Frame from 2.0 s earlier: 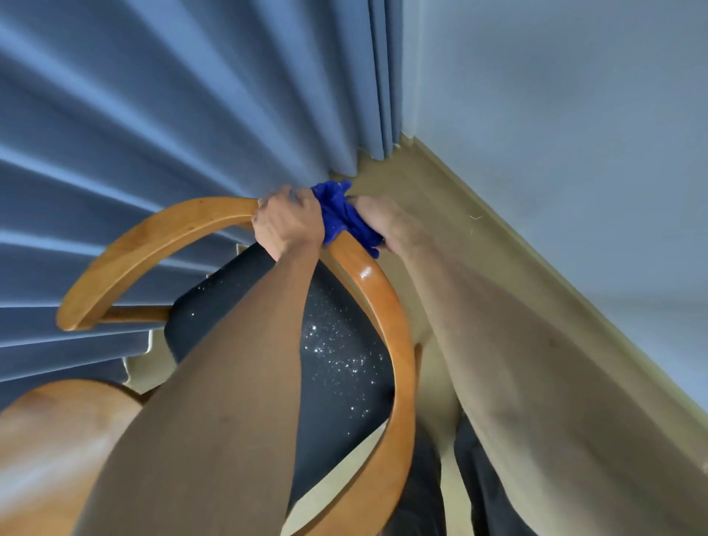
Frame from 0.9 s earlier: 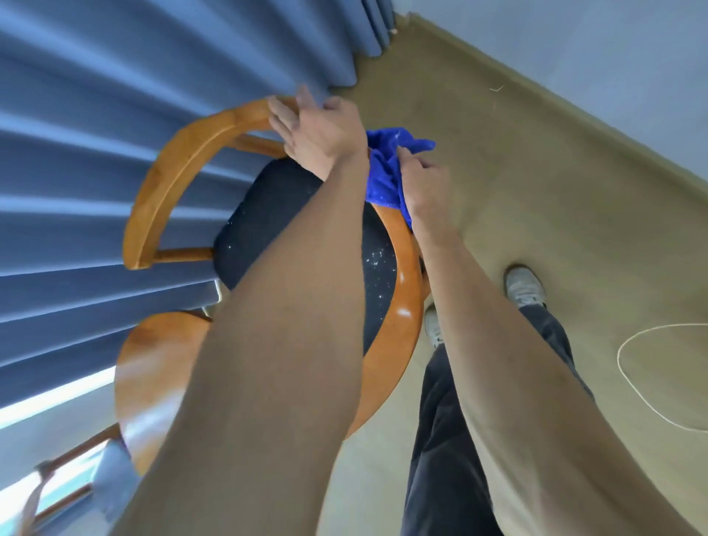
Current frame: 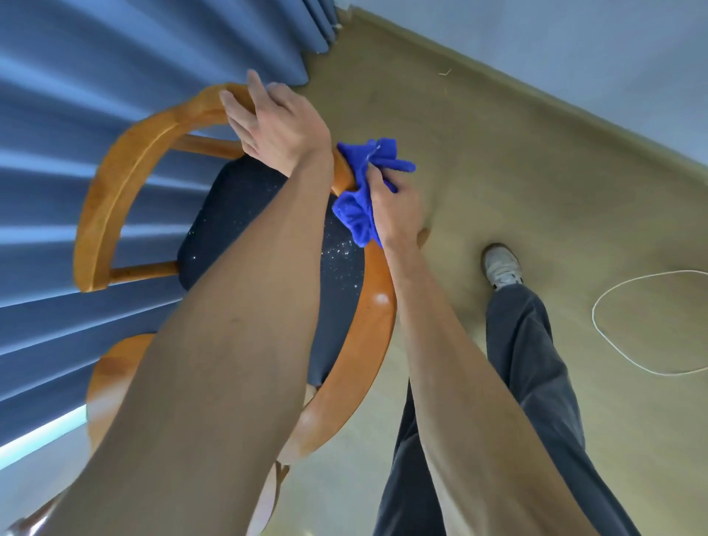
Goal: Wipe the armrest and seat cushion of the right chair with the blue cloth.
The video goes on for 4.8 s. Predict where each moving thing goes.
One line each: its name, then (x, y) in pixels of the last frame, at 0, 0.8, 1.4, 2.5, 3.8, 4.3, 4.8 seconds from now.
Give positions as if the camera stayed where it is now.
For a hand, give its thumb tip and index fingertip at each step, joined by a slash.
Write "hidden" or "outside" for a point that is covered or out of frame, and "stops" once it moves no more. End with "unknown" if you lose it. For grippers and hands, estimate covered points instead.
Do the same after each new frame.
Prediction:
blue cloth: (364, 188) (330, 140) (254, 96) (123, 162) (131, 142) (216, 101) (320, 141)
left hand: (267, 93)/(249, 74) (250, 101)/(231, 106) (159, 105)/(146, 109) (135, 249)/(118, 260) (162, 238)/(154, 234) (236, 175)/(226, 168) (306, 199)/(315, 190)
right hand: (370, 168)/(365, 193) (314, 102)/(318, 133) (231, 64)/(234, 84) (85, 164)/(90, 154) (99, 133)/(100, 140) (193, 62)/(194, 64) (332, 104)/(324, 118)

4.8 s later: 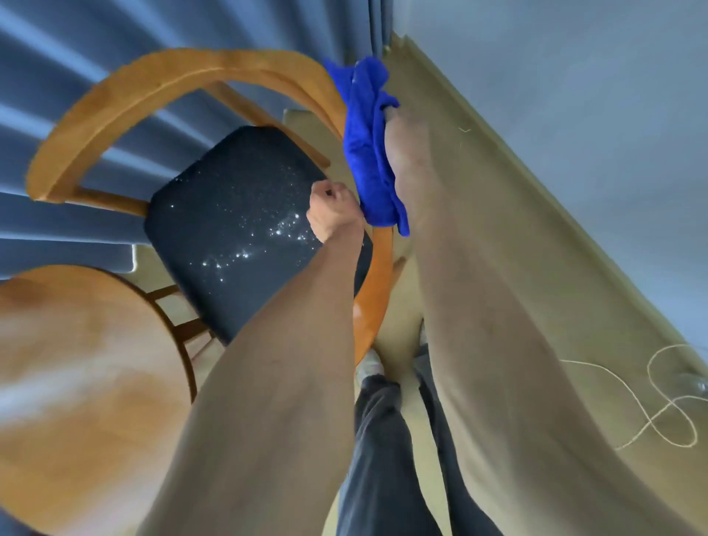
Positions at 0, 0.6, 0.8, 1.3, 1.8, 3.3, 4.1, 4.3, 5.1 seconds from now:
blue cloth: (370, 144) (393, 290) (371, 348) (291, 421) (303, 402) (481, 316) (261, 248) (270, 233) (288, 224)
left hand: (332, 191)/(341, 186) (353, 290)/(361, 300) (325, 352)/(328, 342) (317, 358)/(331, 343) (307, 360)/(313, 356) (395, 296)/(406, 295) (249, 271)/(230, 238) (295, 267)/(272, 219) (290, 216)/(287, 193)
right hand: (393, 115)/(384, 124) (402, 294)/(387, 297) (374, 363)/(361, 354) (262, 447)/(257, 452) (313, 410)/(306, 401) (505, 321)/(496, 316) (310, 266)/(319, 245) (328, 255)/(338, 233) (434, 139)/(447, 101)

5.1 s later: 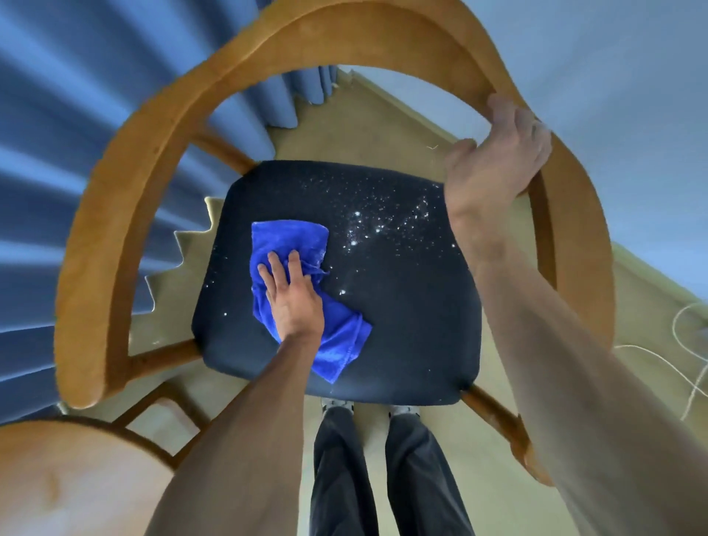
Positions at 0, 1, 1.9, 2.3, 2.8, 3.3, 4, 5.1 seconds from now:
blue cloth: (302, 290) (424, 243) (341, 210) (285, 212) (238, 279) (248, 281) (444, 252) (464, 246)
left hand: (302, 279)/(290, 253) (469, 274)/(475, 254) (334, 175)/(325, 160) (270, 188)/(261, 162) (214, 269)/(196, 259) (279, 292)/(267, 270) (453, 291)/(464, 254) (479, 264)/(467, 247)
right hand: (483, 152)/(488, 107) (533, 128)/(534, 145) (531, 127)/(536, 138) (345, 232)/(342, 207) (321, 246)/(322, 222) (377, 170)/(377, 133) (526, 188)/(539, 135) (536, 162)/(538, 141)

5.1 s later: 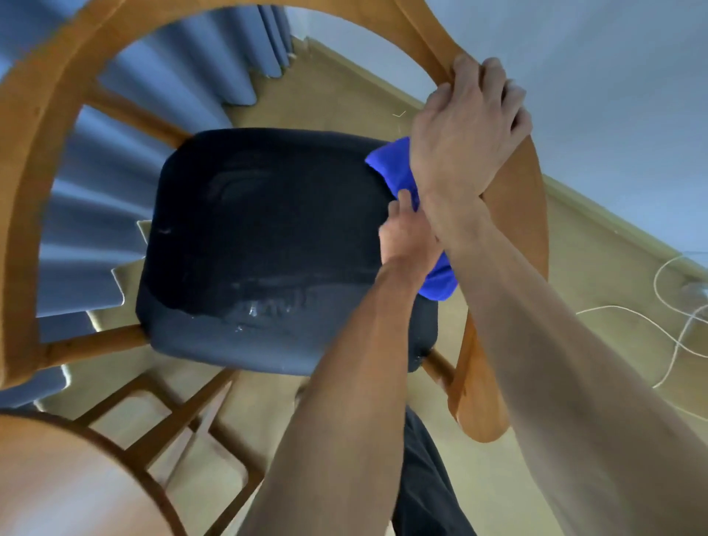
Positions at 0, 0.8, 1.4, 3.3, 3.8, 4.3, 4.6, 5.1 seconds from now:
blue cloth: (409, 204) (253, 291) (269, 325) hidden (349, 344) (300, 315) (267, 291) (187, 240)
left hand: (427, 223)/(416, 206) (238, 309)/(221, 274) (296, 363)/(280, 327) unknown
right hand: (457, 93)/(463, 71) (435, 182)/(441, 165) (438, 202)/(449, 180) unknown

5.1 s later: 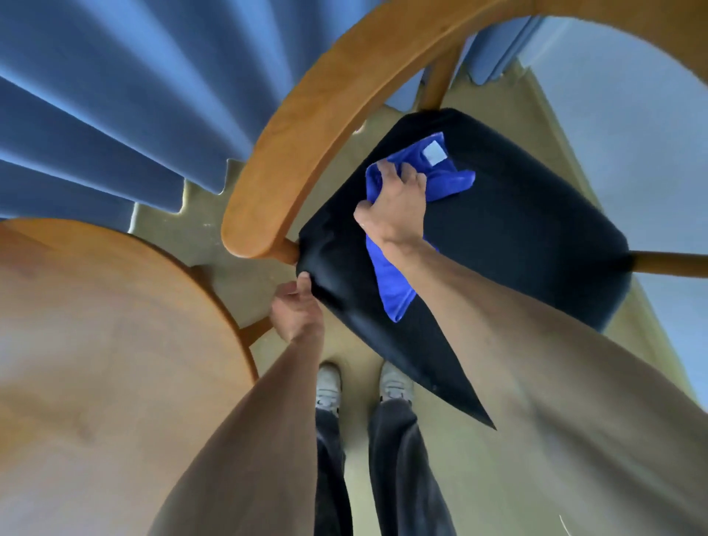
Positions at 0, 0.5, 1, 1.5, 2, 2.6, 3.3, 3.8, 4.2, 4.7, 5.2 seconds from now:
blue cloth: (407, 204) (403, 199) (338, 260) (409, 346) (521, 410) (515, 318) (472, 268) (456, 248) (390, 208) (530, 317) (507, 411)
left hand: (300, 272)/(308, 287) (296, 275)/(309, 284) (307, 305)/(313, 291) (320, 325)/(313, 304) (396, 347)/(387, 312) (377, 310)/(367, 273) (328, 286)/(298, 272) (326, 287)/(309, 278) (345, 285)/(339, 250) (416, 311)/(421, 277) (402, 355)/(411, 319)
right hand: (372, 204)/(385, 170) (365, 193)/(383, 163) (312, 290)/(307, 267) (391, 387)/(385, 345) (525, 404)/(555, 388) (493, 290)/(508, 280) (471, 247)/(484, 229) (428, 230)/(466, 212) (368, 232)/(367, 191) (522, 312)/(546, 291) (494, 412)/(523, 398)

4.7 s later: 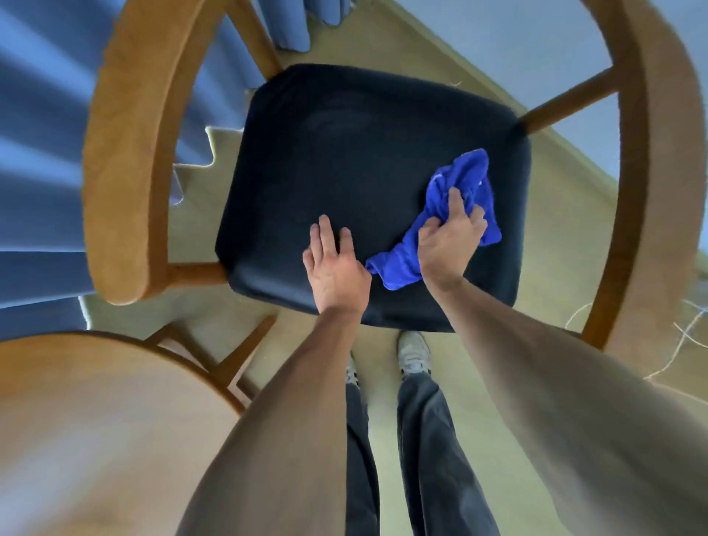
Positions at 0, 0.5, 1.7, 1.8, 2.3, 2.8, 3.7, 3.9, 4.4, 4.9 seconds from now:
blue cloth: (445, 221) (465, 311) (550, 433) (527, 428) (469, 350) (290, 322) (420, 199) (413, 192) (426, 181) (426, 181)
left hand: (349, 267)/(341, 234) (356, 311)/(350, 276) (458, 421)/(444, 409) (453, 422)/(442, 416) (380, 407)/(379, 394) (310, 377)/(305, 364) (391, 206)/(372, 191) (399, 229)/(371, 210) (269, 65)/outside (348, 132)/(305, 65)
right hand: (439, 220)/(453, 191) (458, 319)/(478, 294) (563, 426)/(580, 399) (537, 415)/(552, 388) (485, 325)/(508, 308) (315, 279)/(330, 251) (438, 204)/(429, 188) (437, 214)/(428, 201) (559, 141)/(619, 91) (557, 185)/(611, 154)

